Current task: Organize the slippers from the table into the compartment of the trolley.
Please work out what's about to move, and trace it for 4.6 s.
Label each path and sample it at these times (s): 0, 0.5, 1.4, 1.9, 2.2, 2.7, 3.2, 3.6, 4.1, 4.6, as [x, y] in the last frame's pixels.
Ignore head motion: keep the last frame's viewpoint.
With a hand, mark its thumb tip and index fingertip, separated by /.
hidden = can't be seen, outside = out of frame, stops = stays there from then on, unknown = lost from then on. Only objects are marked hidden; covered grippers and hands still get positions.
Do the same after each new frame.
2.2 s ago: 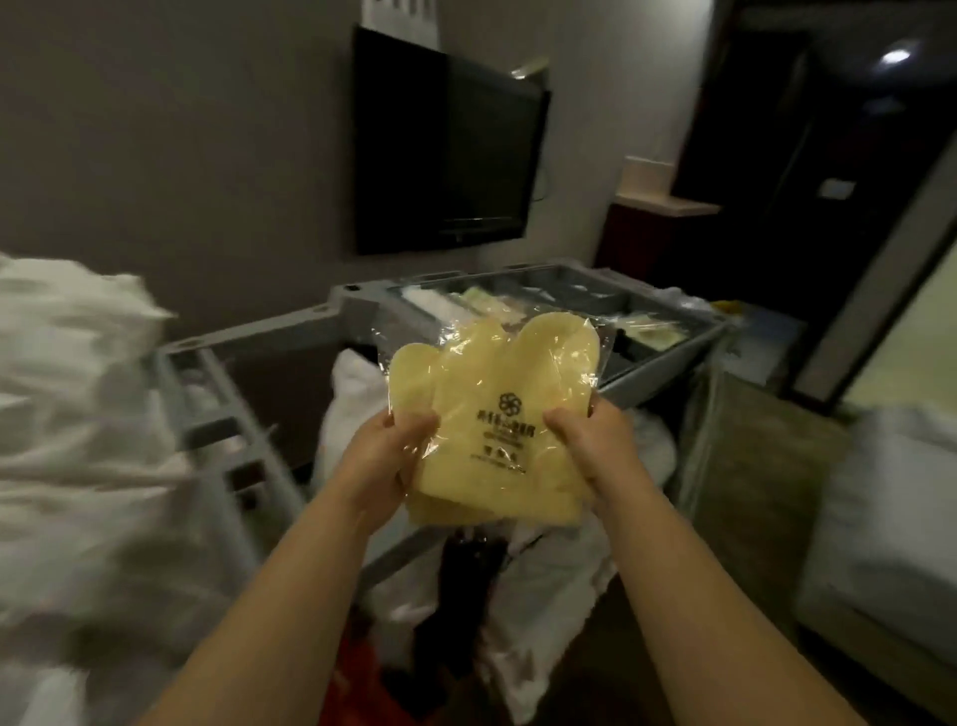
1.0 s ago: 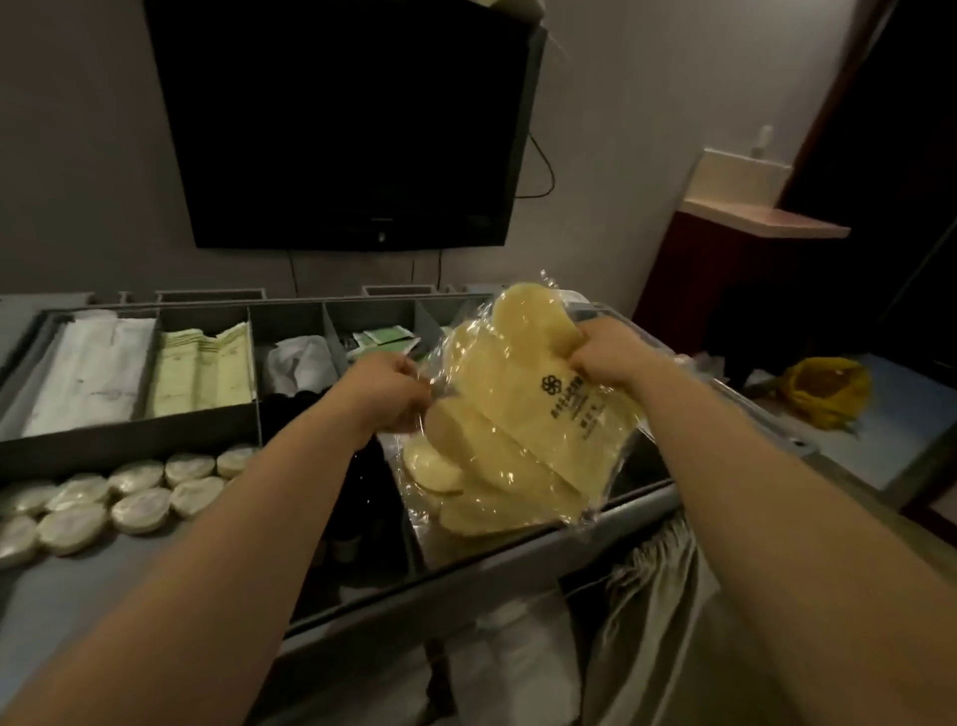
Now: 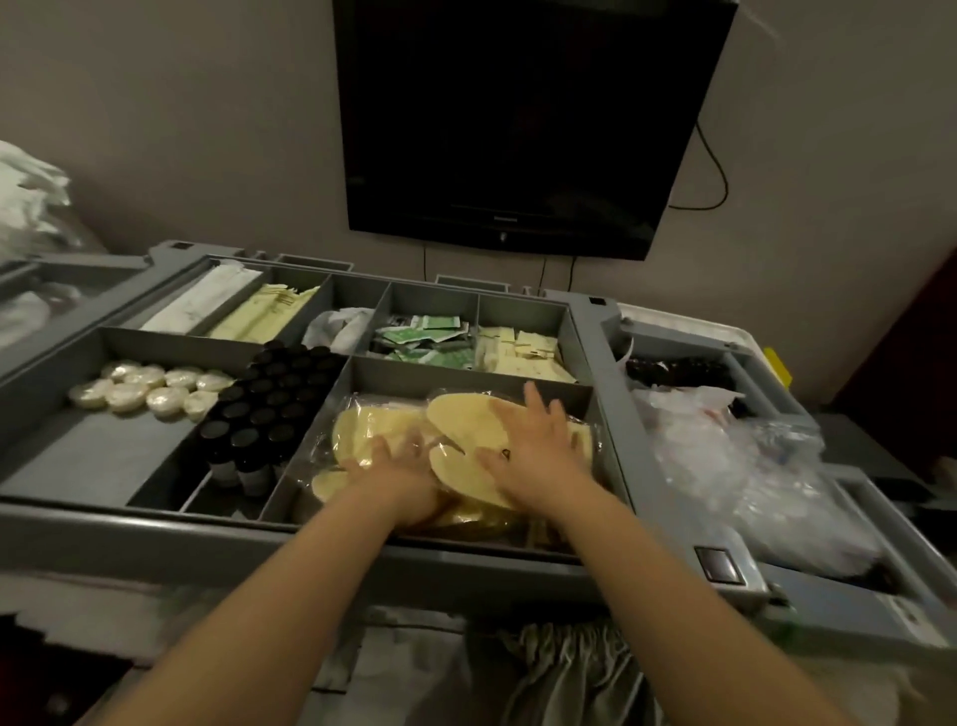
left hand: [459, 490]/[442, 435] [482, 493]/[458, 430] [128, 411]/[91, 365] unknown
right hand: [478, 449]/[486, 390] [473, 496]/[500, 441] [204, 411]/[227, 385] outside outside outside outside outside outside outside

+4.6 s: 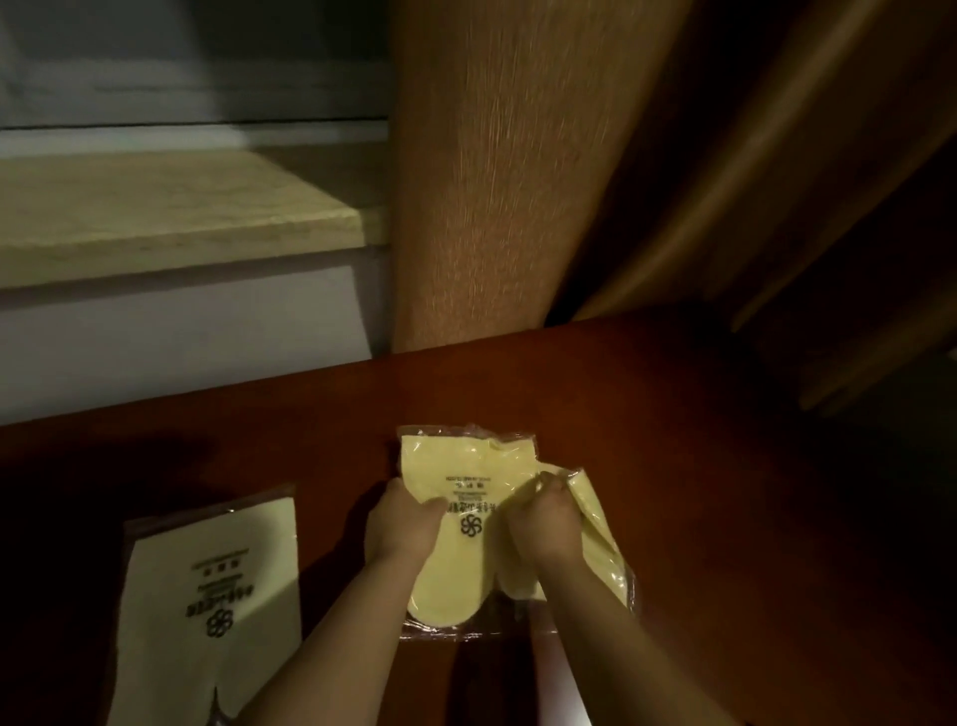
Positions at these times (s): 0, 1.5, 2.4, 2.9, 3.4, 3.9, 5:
pale wrapped slipper pack: [209, 606] [271, 601] [274, 695] [293, 702] hidden hidden hidden
flat yellow wrapped slipper pack: [464, 524] [149, 653] [331, 557] [338, 570] hidden hidden hidden
creased yellow wrapped slipper pack: [592, 539] [592, 539] [551, 525] [554, 553] [347, 582] [360, 586] hidden
left hand: [440, 493]/[421, 494] [77, 640]/[81, 652] [281, 553]/[298, 541] [288, 569]/[300, 547] [265, 516]/[314, 537] [299, 542]/[308, 519] unknown
right hand: [525, 491]/[548, 473] [283, 535]/[303, 524] [481, 490]/[495, 436] [534, 507]/[556, 503] [362, 500]/[389, 482] [412, 578]/[426, 548] unknown

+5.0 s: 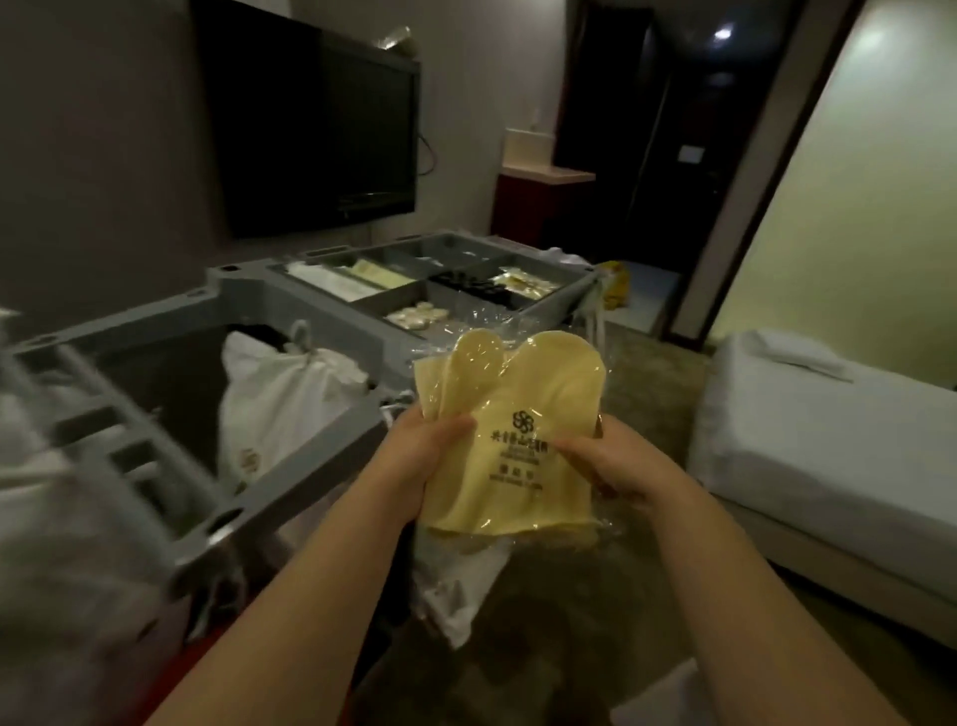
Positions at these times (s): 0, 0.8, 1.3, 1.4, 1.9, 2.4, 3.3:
creased yellow wrapped slipper pack: [516, 437] [573, 300] [516, 282] [512, 285] [515, 278] [523, 287] [515, 290]
left hand: [473, 421]/[471, 405] [543, 278]/[539, 276] [494, 264]/[480, 258] [490, 259]/[474, 251] [518, 243]/[492, 246] [517, 277]/[494, 286] [524, 286]/[501, 283]
right hand: [540, 434]/[550, 415] [598, 273]/[592, 268] [514, 258]/[510, 260] [504, 264]/[501, 267] [514, 254]/[510, 260] [529, 286]/[512, 276] [526, 286]/[510, 275]

